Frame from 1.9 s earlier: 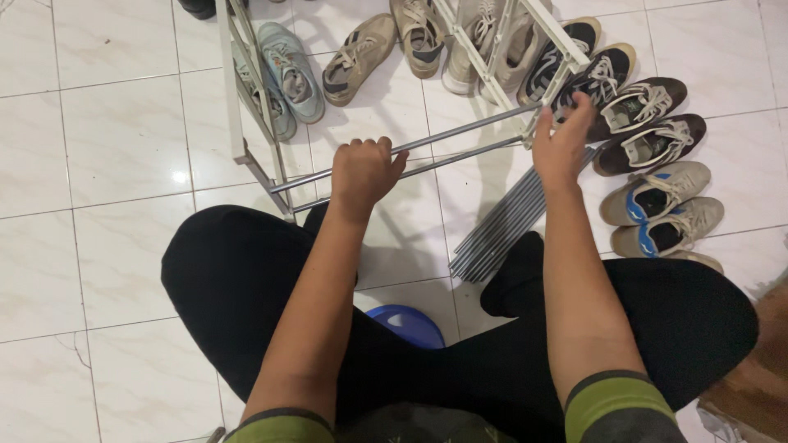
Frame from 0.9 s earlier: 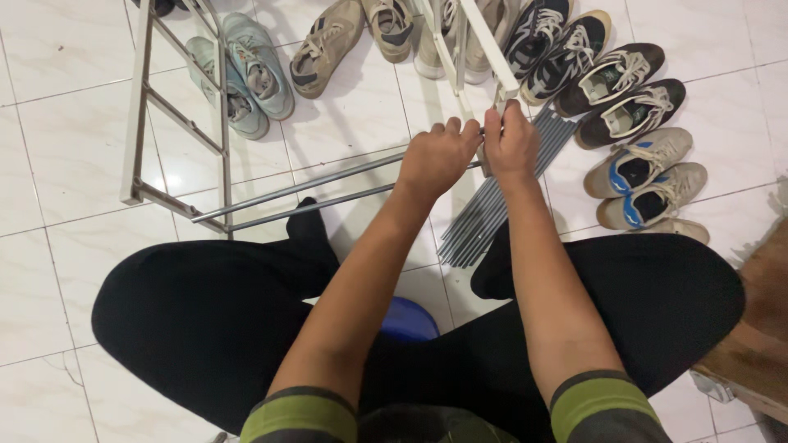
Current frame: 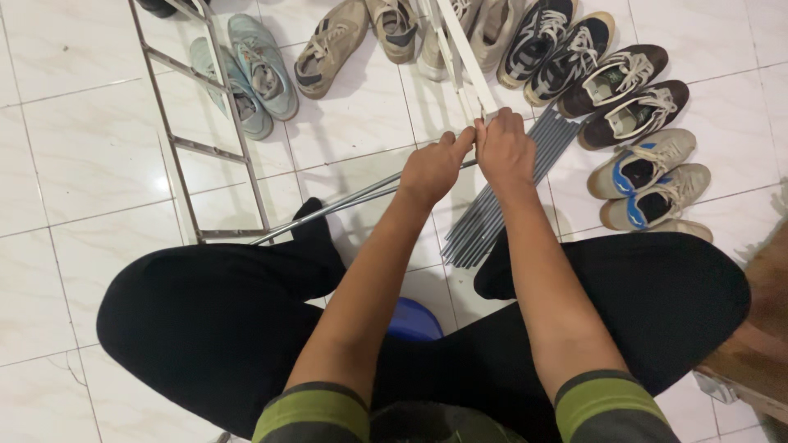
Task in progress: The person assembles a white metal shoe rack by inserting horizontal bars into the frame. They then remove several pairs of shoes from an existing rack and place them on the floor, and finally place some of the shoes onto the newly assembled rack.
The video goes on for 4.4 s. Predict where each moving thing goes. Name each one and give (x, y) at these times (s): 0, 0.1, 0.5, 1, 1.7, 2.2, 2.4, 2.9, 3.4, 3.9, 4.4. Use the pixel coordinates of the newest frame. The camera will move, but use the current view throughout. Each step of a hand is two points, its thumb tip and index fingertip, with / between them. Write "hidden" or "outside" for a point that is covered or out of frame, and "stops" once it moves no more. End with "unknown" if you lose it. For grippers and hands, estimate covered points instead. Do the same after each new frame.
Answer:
white plastic rack side frame: (459, 55) (458, 56) (460, 57) (467, 63) (470, 70) (472, 68) (470, 51) stops
gray metal rod: (363, 194) (362, 194) (337, 185) (344, 182) (321, 211) (302, 213) (314, 211) (430, 167) (479, 164) (502, 173) (519, 180)
left hand: (459, 151)/(463, 139) (454, 153)/(460, 138) (461, 132)/(453, 145) (469, 142)/(459, 138) (441, 150)/(435, 167) (437, 173)/(417, 171) (445, 184)/(422, 164) (438, 170)/(428, 160) (452, 157)/(448, 152) (460, 75)/(452, 51) (509, 175)/(503, 168)
right hand: (475, 124)/(491, 128) (474, 122)/(492, 126) (476, 115)/(493, 113) (481, 112)/(496, 117) (486, 113)/(499, 117) (484, 126)/(501, 122) (491, 164)/(505, 143) (560, 156)/(557, 151) (488, 176)/(494, 165) (618, 142)/(624, 140) (520, 163)/(525, 170)

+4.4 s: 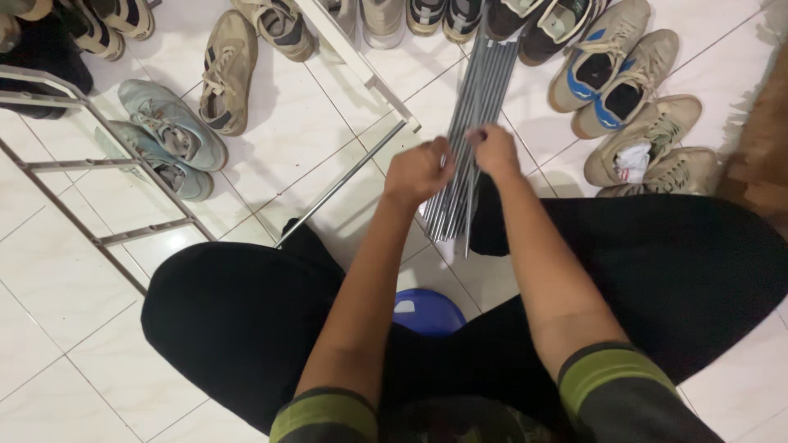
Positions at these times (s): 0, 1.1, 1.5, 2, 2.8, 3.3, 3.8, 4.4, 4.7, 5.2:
white plastic rack side frame: (84, 169) (84, 169) (84, 169) (84, 169) (66, 180) (21, 141) (37, 109) (15, 96) outside outside
white plastic rack side frame: (351, 55) (351, 55) (351, 55) (351, 55) outside outside outside outside outside outside
gray metal rod: (341, 183) (341, 183) (341, 183) (341, 183) (296, 168) (267, 134) (271, 160) (243, 131) (205, 159) (177, 203)
left hand: (449, 155)/(441, 149) (426, 179)/(421, 169) (400, 187)/(392, 181) (323, 232)/(309, 227) (276, 227)/(271, 228) (129, 238)/(83, 232) (80, 194)/(112, 181) (78, 211)/(111, 194) (55, 222)/(98, 204) (34, 231)/(92, 216)
right hand: (468, 130)/(478, 135) (464, 162)/(482, 172) (438, 160)/(454, 159) (345, 200)/(363, 197) (277, 202)/(288, 188) (257, 152)/(275, 136) (241, 188)/(230, 170) (218, 178)/(258, 155) (201, 191)/(247, 171) (162, 246)/(198, 225)

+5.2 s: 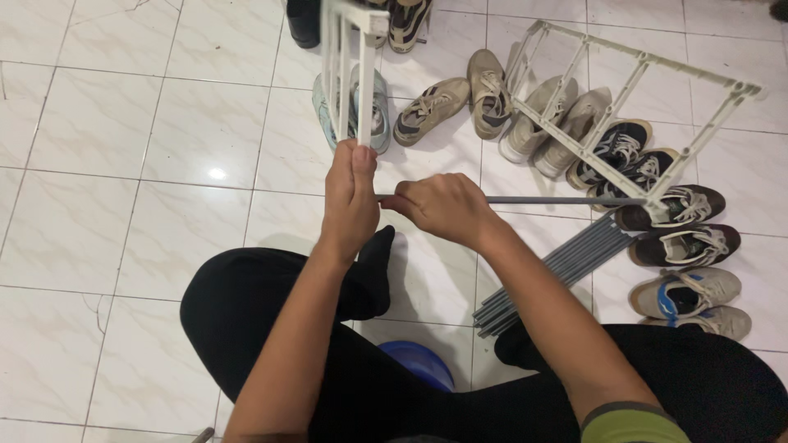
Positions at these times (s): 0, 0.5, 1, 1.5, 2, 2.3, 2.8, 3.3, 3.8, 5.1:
white plastic rack side frame: (353, 74) (249, 82) (324, 106) (437, 129) (434, 143) (447, 135) (499, 142) (481, 135) (636, 109) (674, 316)
white plastic rack side frame: (625, 108) (634, 127) (627, 125) (638, 112) (637, 122) (633, 124) (638, 141) (627, 145) (627, 145) (603, 174)
gray metal rod: (511, 199) (529, 184) (527, 194) (581, 167) (560, 137) (563, 176) (588, 193) (623, 201) (623, 201) (531, 270)
left hand: (360, 147)/(376, 159) (254, 158)/(281, 169) (333, 173)/(336, 174) (420, 218)/(412, 207) (421, 232)/(415, 222) (436, 241)/(429, 229) (447, 260)/(453, 232) (434, 179)/(433, 190) (499, 156)/(514, 134) (529, 261)/(520, 242)
right hand: (385, 205)/(406, 206) (465, 168)/(483, 180) (458, 172)/(477, 182) (518, 140)/(536, 133) (510, 131)/(526, 111) (519, 166)/(522, 167) (511, 195)/(539, 186) (532, 192)/(607, 149) (691, 179)/(698, 168) (620, 368)/(623, 374)

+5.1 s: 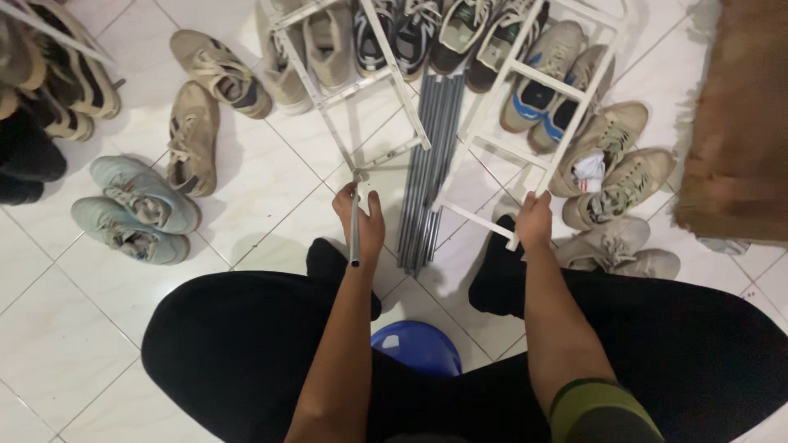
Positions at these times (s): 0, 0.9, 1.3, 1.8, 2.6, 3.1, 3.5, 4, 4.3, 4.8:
white plastic rack side frame: (532, 117) (504, 114) stops
white plastic rack side frame: (351, 62) (343, 77) (343, 90) (318, 88) (263, 95) (283, 93) (262, 93) (247, 87) (176, 109) (235, 97)
gray metal rod: (356, 221) (358, 187) (379, 103) (424, 94) (417, 165) (445, 188) (428, 170) (484, 190) (458, 199) (398, 202)
left hand: (372, 194)/(353, 184) (360, 190)/(355, 173) (359, 187)/(348, 166) (327, 175)/(340, 181) (309, 171)/(315, 166) (318, 180)/(323, 177) (296, 173)/(310, 178) (258, 181)/(278, 180) (231, 182)/(248, 181) (285, 187)/(292, 191)
right hand: (531, 192)/(539, 193) (409, 187)/(414, 156) (360, 188)/(359, 183) (360, 146)/(359, 154) (331, 194)/(335, 185) (338, 189)/(372, 199) (324, 201)/(325, 189) (371, 173)/(388, 186) (388, 151)/(389, 138) (392, 197)/(375, 190)

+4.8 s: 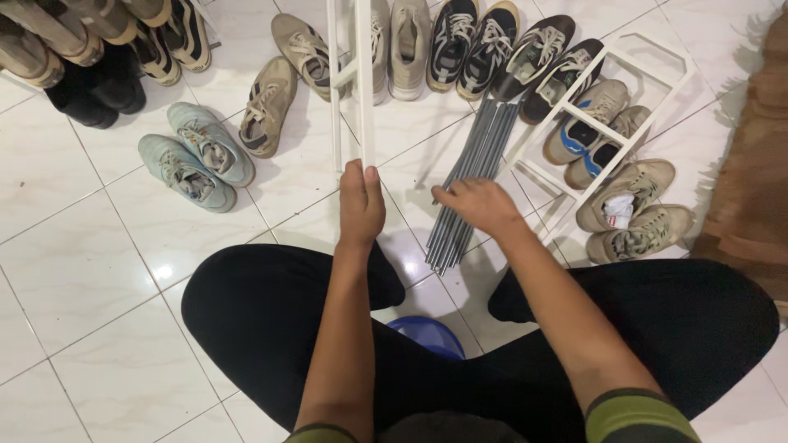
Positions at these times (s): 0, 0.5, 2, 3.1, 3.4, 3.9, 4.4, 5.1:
white plastic rack side frame: (586, 138) (586, 138) (586, 138) (591, 120) (585, 112) (627, 74) outside (744, 202)
white plastic rack side frame: (351, 74) (368, 81) (509, 68) (607, 104) (602, 99) (639, 59) outside (770, 198)
gray metal rod: (474, 203) (460, 220) hidden hidden hidden hidden hidden hidden
left hand: (370, 166)/(372, 173) (387, 179)/(383, 190) (487, 190)/(485, 182) (487, 185)/(480, 162) (472, 183)/(474, 166) (519, 146)/(516, 123) outside (645, 238)/(633, 187)
right hand: (454, 200)/(439, 190) (438, 236)/(427, 229) (508, 144)/(524, 135) (563, 208)/(567, 208) (551, 208)/(566, 197) (620, 156)/(644, 138) unknown

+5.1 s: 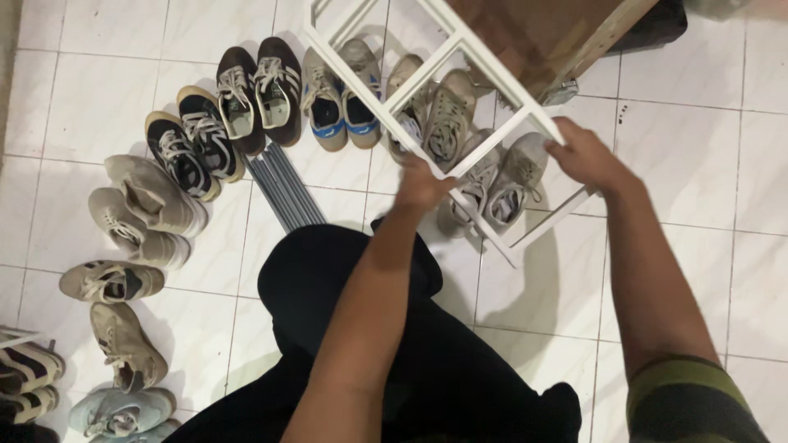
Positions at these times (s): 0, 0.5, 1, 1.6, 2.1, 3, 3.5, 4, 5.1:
white plastic rack side frame: (446, 123) (444, 153) (421, 152) (434, 153) (409, 158) (400, 131) stops
white plastic rack side frame: (453, 108) (450, 141) (423, 138) (438, 142) (413, 147) (400, 123) stops
left hand: (451, 177)/(410, 151) (365, 154)/(371, 142) (369, 172)/(375, 150) (370, 181)/(373, 174) (359, 181)/(359, 173) (333, 184)/(331, 166) (253, 282)/(228, 262) (194, 394)/(151, 401) outside
right hand: (546, 143)/(546, 127) (537, 173)/(532, 155) (529, 183)/(522, 166) (550, 161)/(542, 142) (512, 158)/(509, 151) (426, 188)/(428, 159) (358, 133)/(349, 117) (234, 200)/(215, 172) (16, 440)/outside

